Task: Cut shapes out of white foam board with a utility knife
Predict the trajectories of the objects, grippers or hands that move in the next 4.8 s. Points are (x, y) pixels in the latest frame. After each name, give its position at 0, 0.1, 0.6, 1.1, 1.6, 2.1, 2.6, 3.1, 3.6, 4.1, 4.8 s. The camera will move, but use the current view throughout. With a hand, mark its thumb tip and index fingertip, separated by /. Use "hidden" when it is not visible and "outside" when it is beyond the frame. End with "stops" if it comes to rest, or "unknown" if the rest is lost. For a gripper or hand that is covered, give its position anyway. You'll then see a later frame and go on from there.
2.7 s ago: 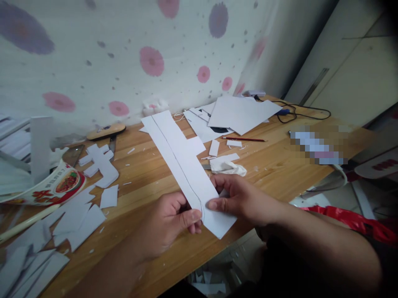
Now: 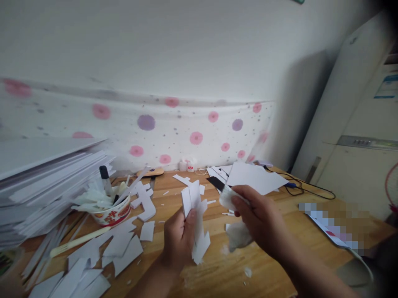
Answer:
utility knife blade wrapped in tissue: (228, 199) (217, 194) (205, 197) (203, 192) (205, 192) (202, 191) (203, 191) (203, 192) (202, 192) (203, 193) (199, 213)
left hand: (193, 210)/(195, 224) (194, 210)/(195, 224) (195, 211)/(194, 227) (198, 210)/(198, 226) (200, 211)/(199, 225) (183, 193)/(188, 195) (190, 191)/(191, 200) (191, 191)/(191, 200) (193, 192)/(194, 199) stops
right hand: (234, 198)/(228, 198) (224, 197)/(216, 193) (211, 200)/(206, 193) (212, 200)/(205, 194) (215, 199)/(207, 193) (213, 198)/(205, 191) (214, 199)/(206, 193) (212, 201)/(203, 195) (213, 201)/(206, 199) (214, 204)/(206, 199) (208, 218)/(202, 214)

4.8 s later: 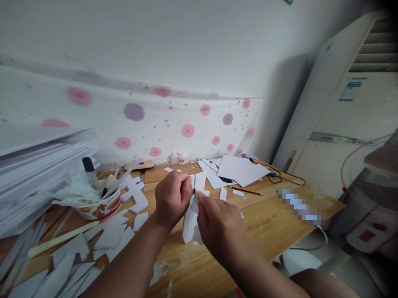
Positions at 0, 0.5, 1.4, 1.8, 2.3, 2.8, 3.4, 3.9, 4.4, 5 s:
large shaped white foam board piece: (192, 209) (195, 209) (194, 214) (197, 201) (196, 200) (196, 202) (195, 203) (195, 202) (194, 201) (201, 216)
utility knife blade wrapped in tissue: (197, 199) (200, 202) (200, 209) (197, 213) (196, 218) (194, 232) (194, 235) (193, 236) (224, 229) (217, 205)
left hand: (189, 179)/(192, 183) (199, 179)/(193, 189) (202, 181)/(194, 194) (200, 179)/(191, 190) (197, 177)/(190, 188) (196, 176)/(188, 187) (195, 175)/(188, 188) (191, 179)/(188, 186) (171, 170)/(171, 172) (179, 181)/(175, 185)
right hand: (207, 202)/(200, 199) (207, 206)/(200, 198) (207, 218)/(201, 208) (204, 221)/(199, 212) (202, 228)/(196, 221) (201, 244)/(195, 234) (202, 246)/(194, 238) (201, 244)/(194, 231) (229, 233)/(221, 220) (213, 212)/(207, 212)

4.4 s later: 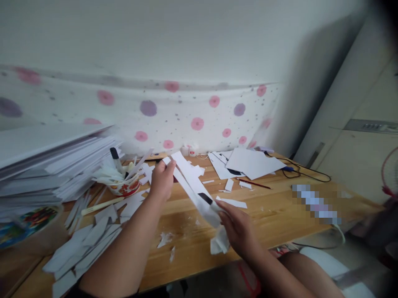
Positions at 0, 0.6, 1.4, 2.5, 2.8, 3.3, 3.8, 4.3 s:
large shaped white foam board piece: (194, 185) (200, 199) (209, 191) (226, 177) (225, 179) (206, 180) (205, 184) (196, 175)
utility knife blade wrapped in tissue: (214, 209) (214, 190) (217, 186) (217, 186) (217, 186) (217, 186) (217, 186) (221, 195)
left hand: (174, 158)/(175, 160) (182, 168)/(179, 171) (210, 196)/(209, 202) unknown
right hand: (221, 214)/(214, 203) (211, 197)/(207, 197) (212, 198)/(210, 205) (220, 187)/(222, 193) (223, 185)/(223, 190) (212, 195)/(214, 199) (209, 194)/(209, 198) (224, 199)/(223, 195)

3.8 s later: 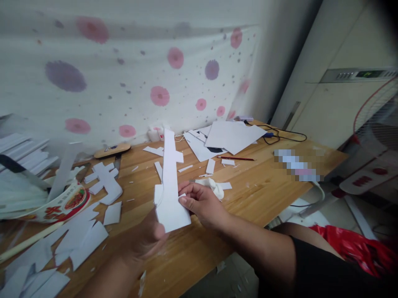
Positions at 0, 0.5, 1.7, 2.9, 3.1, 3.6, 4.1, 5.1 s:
large shaped white foam board piece: (170, 186) (152, 177) (152, 173) (177, 181) (178, 181) (178, 183) (181, 186) (182, 191)
utility knife blade wrapped in tissue: (208, 184) (201, 184) (207, 175) (183, 203) (183, 203) (184, 201) (189, 199) (190, 200)
left hand: (168, 221)/(189, 187) (157, 200)/(170, 183) (166, 205)/(172, 184) (188, 212)/(184, 207) (190, 214)/(185, 210) (189, 216)/(186, 209) (191, 218)/(190, 209) (194, 216)/(185, 219)
right hand: (177, 200)/(181, 201) (206, 188)/(204, 183) (209, 173)/(208, 177) (192, 201)/(190, 200) (193, 201)/(190, 198) (192, 195)/(191, 193) (196, 191)/(195, 191) (197, 190)/(196, 189)

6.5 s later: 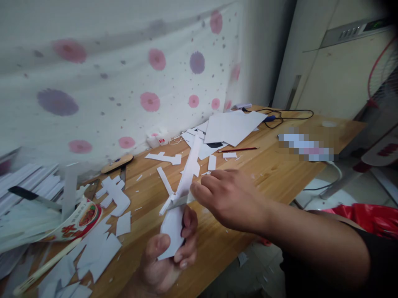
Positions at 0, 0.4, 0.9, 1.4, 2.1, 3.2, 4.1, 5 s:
large shaped white foam board piece: (182, 197) (175, 195) (177, 204) (159, 154) (150, 206) (176, 206) (188, 206) (188, 205)
utility knife blade wrapped in tissue: (187, 198) (194, 188) (212, 157) (214, 172) (191, 212) (181, 205) (195, 213) (203, 198)
left hand: (167, 237)/(186, 229) (168, 233)/(186, 219) (141, 227)/(195, 219) (135, 197)/(157, 194) (159, 194)/(158, 196) (183, 215)/(186, 220) (193, 240)/(193, 232) (192, 236)/(187, 236)
right hand: (201, 193)/(202, 196) (192, 189)/(201, 201) (214, 161)/(214, 169) (207, 169)/(211, 177) (182, 209)/(186, 218) (180, 212)/(182, 204) (197, 224)/(196, 205) (208, 204)/(206, 190)

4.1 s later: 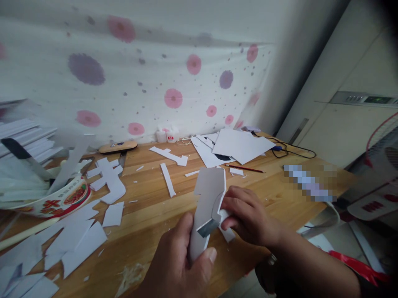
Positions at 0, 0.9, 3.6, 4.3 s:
large shaped white foam board piece: (206, 211) (206, 210) (211, 215) (197, 202)
utility knife blade wrapped in tissue: (218, 220) (224, 207) (234, 209) (237, 200)
left hand: (211, 249)/(209, 241) (208, 245)/(202, 244) (215, 252)/(214, 243) (201, 228)/(194, 202)
right hand: (223, 232)/(217, 212) (233, 214)/(225, 199) (241, 219)/(231, 205) (241, 195)/(230, 206)

